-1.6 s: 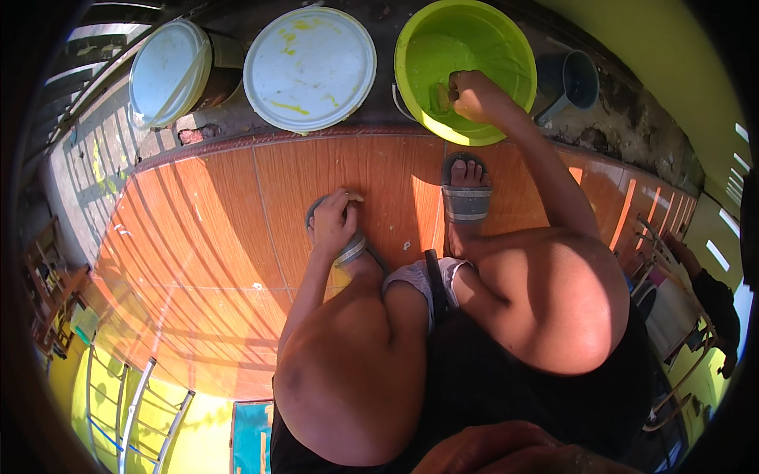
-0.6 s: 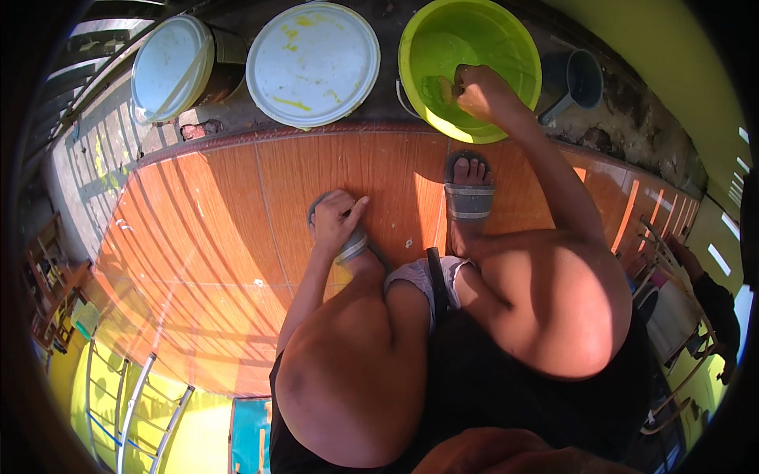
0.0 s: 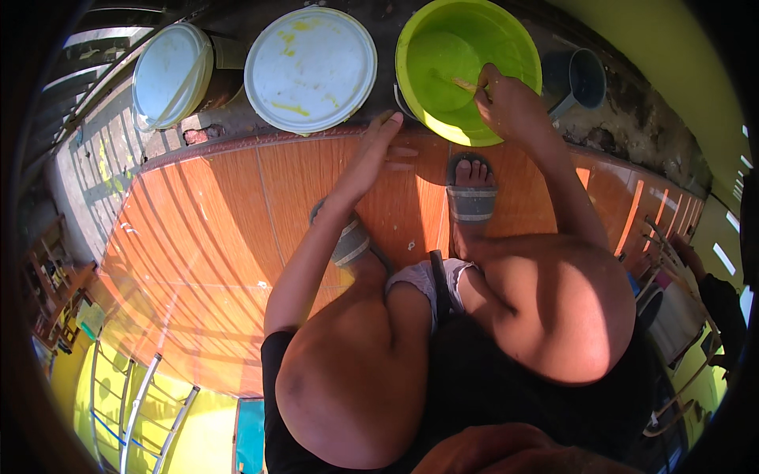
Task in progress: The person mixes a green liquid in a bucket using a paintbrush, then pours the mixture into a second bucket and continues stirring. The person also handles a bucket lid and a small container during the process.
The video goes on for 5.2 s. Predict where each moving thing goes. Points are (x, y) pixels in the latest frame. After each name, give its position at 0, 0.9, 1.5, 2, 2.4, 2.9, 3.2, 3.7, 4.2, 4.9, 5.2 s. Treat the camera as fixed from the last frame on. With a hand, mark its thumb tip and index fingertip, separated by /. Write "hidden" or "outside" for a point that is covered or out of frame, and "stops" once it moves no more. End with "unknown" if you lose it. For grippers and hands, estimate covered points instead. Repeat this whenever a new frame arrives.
wooden-handled paintbrush: (467, 87) (480, 79) (459, 76) (448, 89) (478, 89) (508, 87) (528, 70) (455, 70) (473, 85) (475, 73) (469, 64)
lime green plastic bucket: (468, 71) (489, 86) stops
left hand: (394, 120)/(402, 122) (473, 142)/(469, 150) (472, 126)/(453, 135) (467, 130)/(440, 130) (466, 131)/(439, 129) (467, 130)/(437, 130) (471, 124)/(439, 137) (470, 127)/(442, 137) (466, 131)/(442, 133) stops
right hand: (482, 94)/(491, 90) (489, 92)/(489, 80) (473, 93)/(472, 90) (460, 101)/(458, 98) (485, 99)/(487, 97) (527, 99)/(519, 87) (548, 88)/(543, 70) (465, 88)/(462, 81) (484, 86)/(487, 91) (482, 78)/(484, 78) (476, 72)/(476, 74)

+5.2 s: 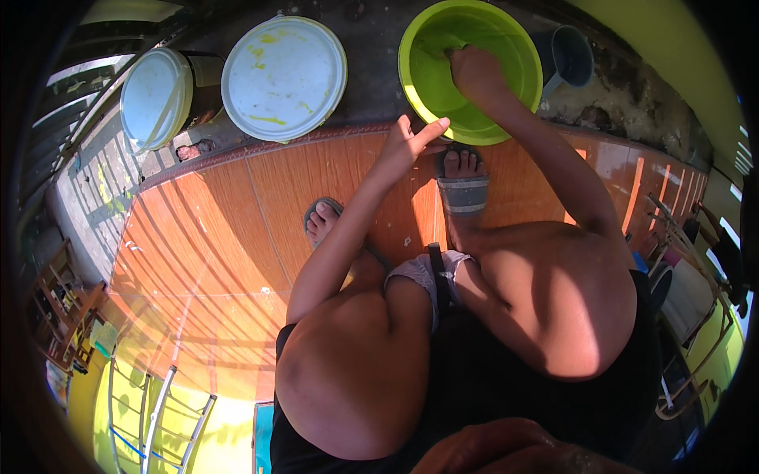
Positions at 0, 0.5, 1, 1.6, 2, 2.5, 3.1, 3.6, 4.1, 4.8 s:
wooden-handled paintbrush: (448, 53) (461, 97) (445, 70) (452, 91) (452, 80) (442, 89) (450, 59) hidden hidden (439, 77)
left hand: (447, 119)/(427, 123) (446, 120)/(426, 127) (446, 118)/(428, 124) (446, 120)/(426, 127) (446, 121)/(424, 127) (444, 120)/(425, 127) (316, 275)/(325, 253) (437, 203)/(424, 182) (451, 130)/(436, 112) (447, 152)/(416, 131)
right hand: (456, 61)/(457, 62) (468, 102)/(473, 100) (456, 82)/(448, 73) (454, 96)/(464, 85) (456, 81)/(467, 77) (454, 97)/(451, 93) (456, 69)/(461, 66) (458, 73)/(460, 73) (465, 79)/(462, 77) (448, 82)/(451, 83)

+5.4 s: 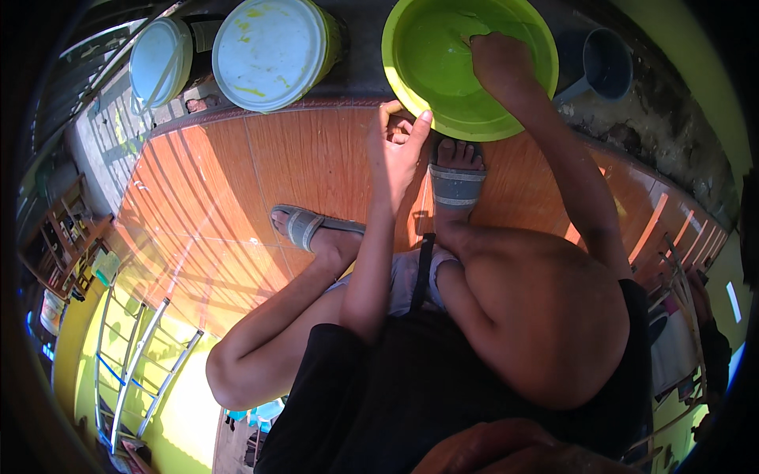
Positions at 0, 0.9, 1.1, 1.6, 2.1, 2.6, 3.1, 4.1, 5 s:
wooden-handled paintbrush: (466, 43) (448, 73) (465, 37) (458, 60) (527, 58) (538, 81) (550, 59) (523, 13) (514, 50)
left hand: (428, 117)/(415, 108) (372, 67)/(383, 67) (377, 62)/(382, 62) (368, 60)/(374, 60) (385, 62)/(386, 49) (386, 60)/(384, 48) (386, 59)/(388, 48) (392, 59)/(392, 46) (393, 60)/(390, 47)
right hand: (474, 51)/(477, 49) (462, 75)/(468, 75) (471, 47)/(477, 48) (471, 73)/(473, 61) (552, 91)/(547, 76) (565, 114)/(554, 98) (581, 81)/(573, 73) (550, 15)/(544, 6) (539, 53)/(536, 46)

